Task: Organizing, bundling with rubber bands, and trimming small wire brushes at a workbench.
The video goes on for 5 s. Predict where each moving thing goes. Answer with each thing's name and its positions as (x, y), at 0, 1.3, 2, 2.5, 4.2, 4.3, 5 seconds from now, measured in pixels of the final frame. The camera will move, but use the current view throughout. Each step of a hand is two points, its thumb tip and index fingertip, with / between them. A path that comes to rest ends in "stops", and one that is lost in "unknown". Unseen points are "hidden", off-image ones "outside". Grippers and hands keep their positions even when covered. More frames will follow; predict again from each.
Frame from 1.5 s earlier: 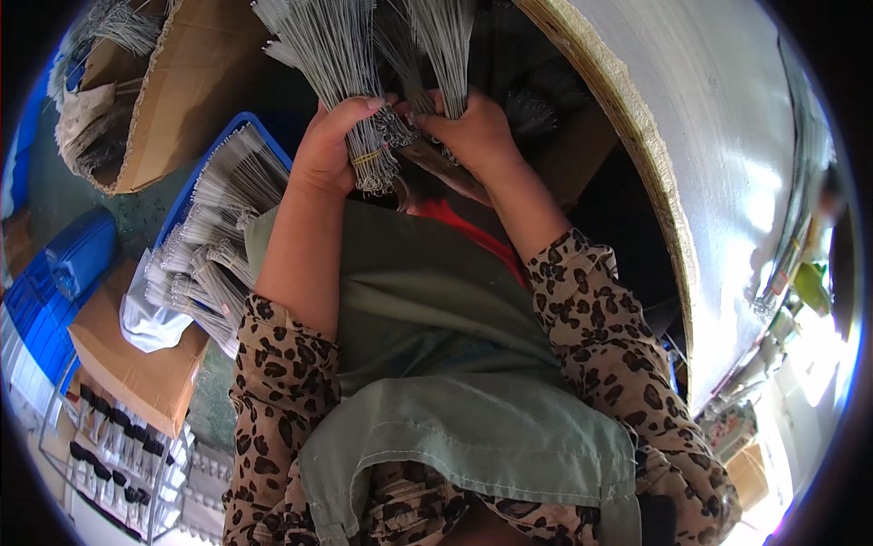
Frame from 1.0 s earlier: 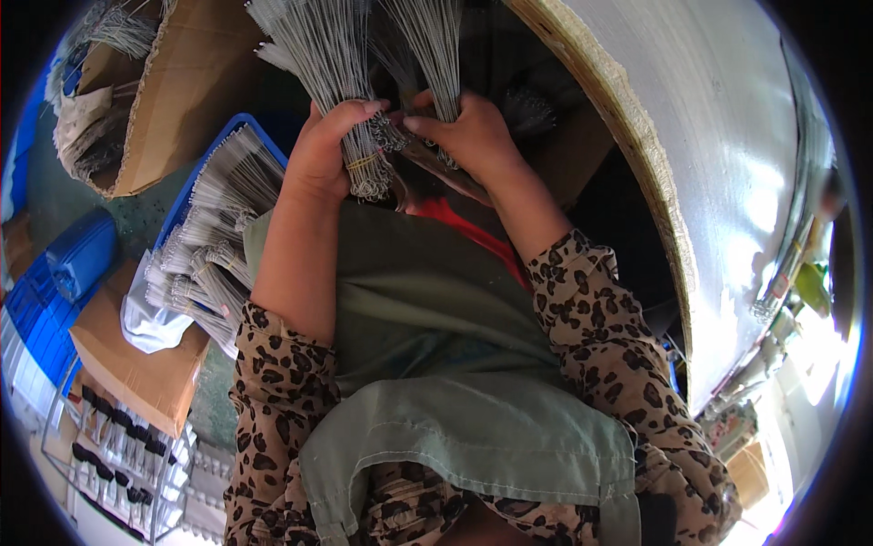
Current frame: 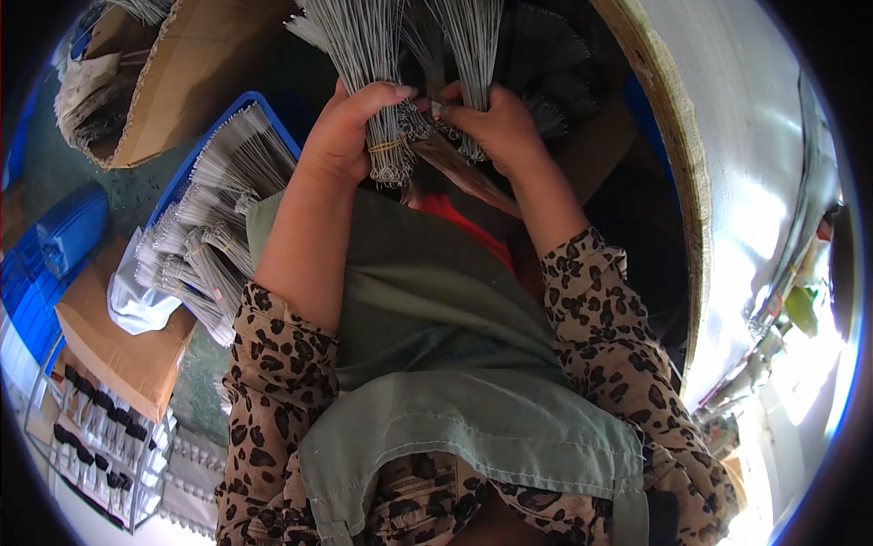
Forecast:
rubber-banded bundle of wire brushes: (371, 68) (397, 76) (381, 80) (384, 76) (379, 79) (383, 78) (418, 133)
bunch of tagged wire brush bundles: (406, 75) (449, 85) (430, 89) (433, 85) (432, 87) (436, 87) (481, 149)
pair of wire brush bundles: (467, 61) (509, 90) (534, 123) (550, 142) (568, 112) (569, 115) (575, 133)
left hand: (397, 87)/(410, 85) (413, 116)/(443, 125) (391, 106)/(449, 104) (398, 106)/(440, 99) (413, 117)/(452, 88) (413, 119)/(453, 89) (459, 170)/(463, 166)
right hand: (443, 112)/(449, 99) (475, 103)/(486, 102) (532, 162)/(532, 139) (546, 198)/(549, 174) (579, 146)/(598, 130) (578, 145)/(596, 131) (459, 187)/(447, 173)

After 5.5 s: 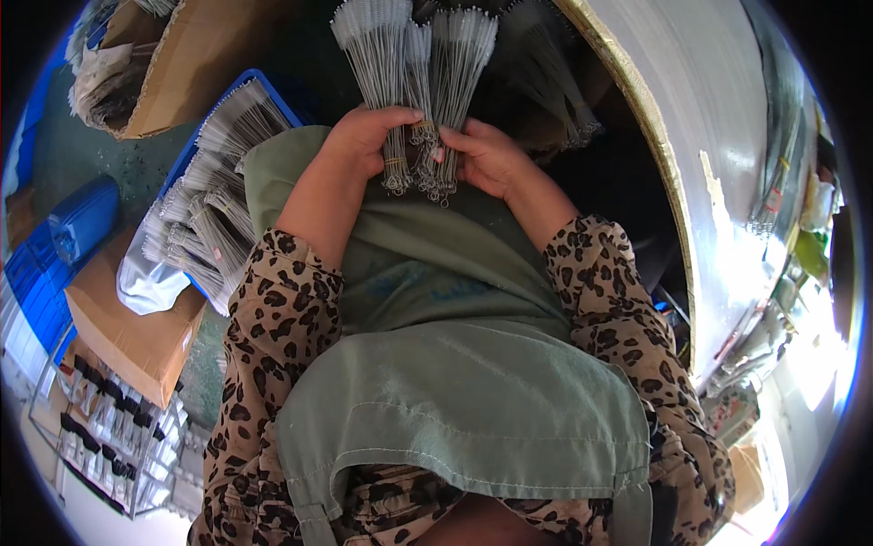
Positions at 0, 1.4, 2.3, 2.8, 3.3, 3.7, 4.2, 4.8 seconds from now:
rubber-banded bundle of wire brushes: (382, 89) (378, 87) (349, 72) (359, 50) (397, 51) (423, 68) (428, 65) (520, 40)
bunch of tagged wire brush bundles: (450, 98) (455, 92) (462, 80) (435, 1) stops
left hand: (416, 114)/(418, 114) (410, 115)/(414, 111) (390, 79)/(391, 79) (321, 48)/(385, 45) (402, 71)/(386, 55) (431, 82)/(404, 64) (438, 81)/(409, 64) (421, 72)/(408, 59)
right hand: (442, 128)/(431, 125) (437, 141)/(433, 129) (468, 117)/(453, 114) (455, 65)/(484, 46) (411, 79)/(405, 64) (420, 123)/(413, 97) (414, 135)/(415, 100) (492, 82)/(501, 47)

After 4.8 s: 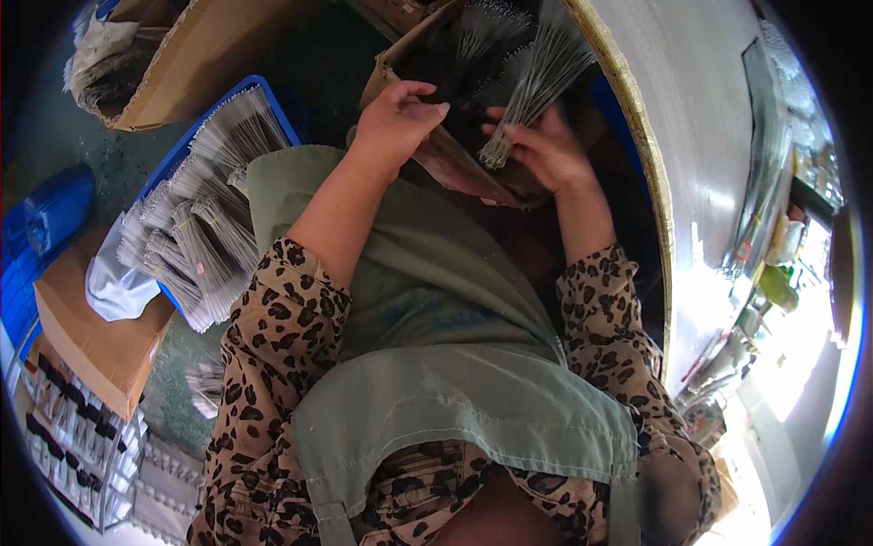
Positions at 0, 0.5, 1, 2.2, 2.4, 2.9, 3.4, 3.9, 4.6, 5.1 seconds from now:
rubber-banded bundle of wire brushes: (535, 89) (546, 111) hidden hidden hidden hidden hidden hidden hidden hidden
slim wire brush bundle with red-white tag: hidden hidden hidden (791, 285) (791, 285) (813, 233) hidden hidden hidden hidden
right hand: (509, 129)/(519, 94) (593, 118)/(599, 108) (573, 144)/(584, 139) (674, 270)/(703, 219) (767, 224)/(765, 207) (776, 177)/(772, 170) (767, 155)/(775, 147) (772, 140)/(782, 134) (759, 133)/(779, 132) (762, 130)/(768, 125)

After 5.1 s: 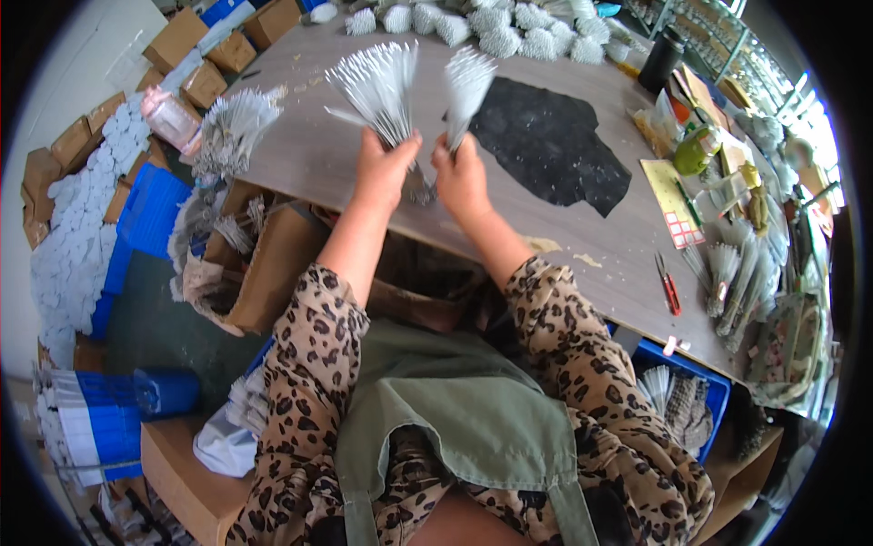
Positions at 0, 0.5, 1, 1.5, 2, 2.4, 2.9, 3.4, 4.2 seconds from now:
large bundle of white wire brushes: (391, 123) (335, 209) (400, 293) (418, 240) hidden hidden hidden hidden hidden
slim wire brush bundle with red-white tag: (460, 116) (489, 153) (472, 168) (491, 174) (471, 172) (458, 159) (428, 133) (460, 120) (451, 134)
medium bundle of white wire brushes: hidden hidden hidden hidden (454, 257) (384, 298) (299, 133) (406, 121) (411, 128)
left hand: (416, 135)/(396, 117) (332, 197)/(337, 180) (410, 293)/(409, 290) (448, 244)/(441, 242) (509, 239)/(510, 243) (400, 321)/(407, 315) (340, 138)/(335, 119) (430, 127)/(420, 114) (451, 149)/(418, 115)
right hand: (439, 149)/(443, 142) (482, 153)/(478, 149) (488, 151)/(476, 146) (511, 151)/(500, 147) (493, 156)/(483, 152) (478, 157)/(471, 149) (419, 159)/(417, 151) (440, 147)/(446, 141) (436, 161)/(444, 155)

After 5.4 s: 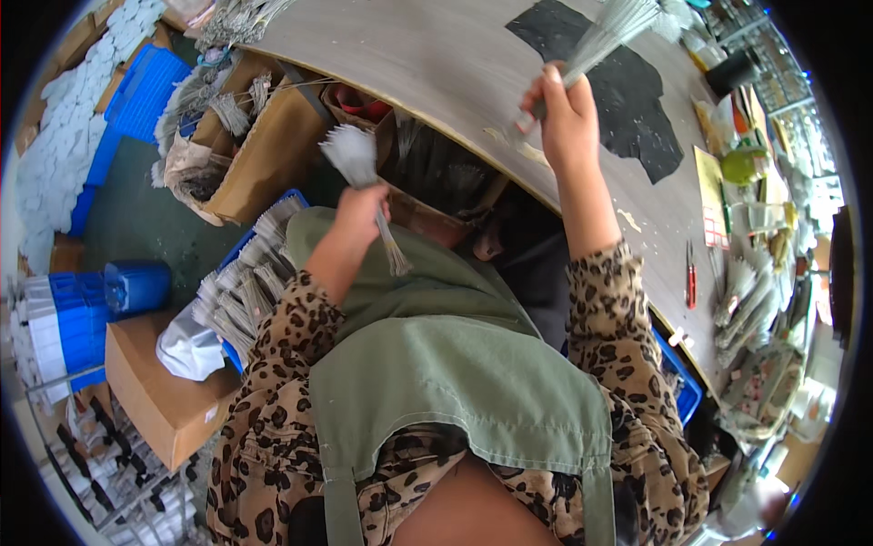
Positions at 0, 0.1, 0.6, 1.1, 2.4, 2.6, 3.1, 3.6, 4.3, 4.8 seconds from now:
slim wire brush bundle with red-white tag: (576, 68) (578, 95) (553, 163) (584, 153) (624, 162) (569, 168) (480, 229) (510, 221) (502, 210) (486, 227)
medium bundle of white wire brushes: (368, 194) (399, 207) hidden hidden hidden hidden hidden hidden hidden hidden
left hand: (386, 184)/(383, 188) (414, 205)/(409, 204) (475, 199)/(465, 181) (444, 189)/(453, 174) (409, 274)/(418, 260) (433, 264)/(441, 250) (484, 210)/(495, 215) (514, 226)/(521, 224) (505, 239)/(511, 223) (494, 252)/(494, 229)
right hand: (549, 71)/(543, 73) (560, 101)/(549, 101) (564, 167)/(529, 160) (595, 161)/(557, 146) (628, 160)/(605, 144) (588, 181)/(555, 168) (497, 252)/(487, 258) (552, 207)/(550, 202) (569, 213)/(575, 181) (558, 213)/(559, 203)

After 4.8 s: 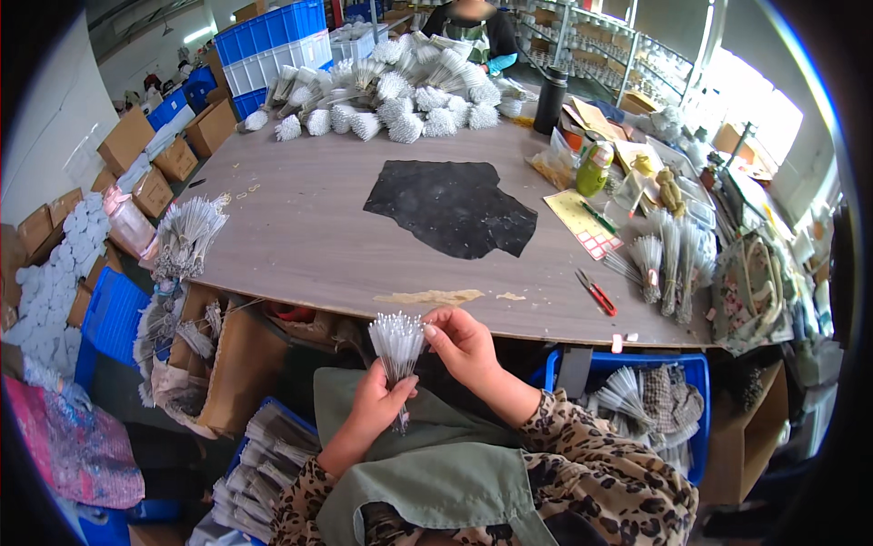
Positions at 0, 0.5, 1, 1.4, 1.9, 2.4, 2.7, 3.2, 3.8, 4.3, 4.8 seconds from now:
slim wire brush bundle with red-white tag: (398, 366) (389, 374) (380, 373) (382, 367) (386, 367) (366, 373) (361, 368) (343, 352) (339, 371) (342, 392) (334, 403)
single wire brush: hidden hidden hidden (406, 353) (426, 316) (398, 327) (401, 312) (393, 351) (372, 362) (373, 382) (365, 389)
red-handled snips: (596, 293) (596, 293) (596, 293) (596, 293) (596, 293) (596, 293) (596, 293) (596, 293) (590, 284) (596, 295) (538, 316)
left hand: (412, 380)/(406, 364) (407, 378)/(397, 365) (396, 377)/(390, 370) (399, 370)/(393, 360) (403, 366)/(398, 363) (379, 370)/(377, 365) (375, 363)/(371, 359) (371, 336)/(374, 332) (371, 357)/(369, 354) (369, 379)/(372, 375) (362, 387)/(363, 381)
right hand: (427, 329)/(426, 323) (422, 339)/(422, 335) (410, 349)/(407, 334) (402, 367)/(399, 359) (427, 305)/(424, 312) (393, 348)/(390, 351) (394, 331)/(394, 335) (396, 361)/(393, 365) (584, 283)/(592, 267) (597, 295)/(600, 290) (542, 297)/(528, 303)

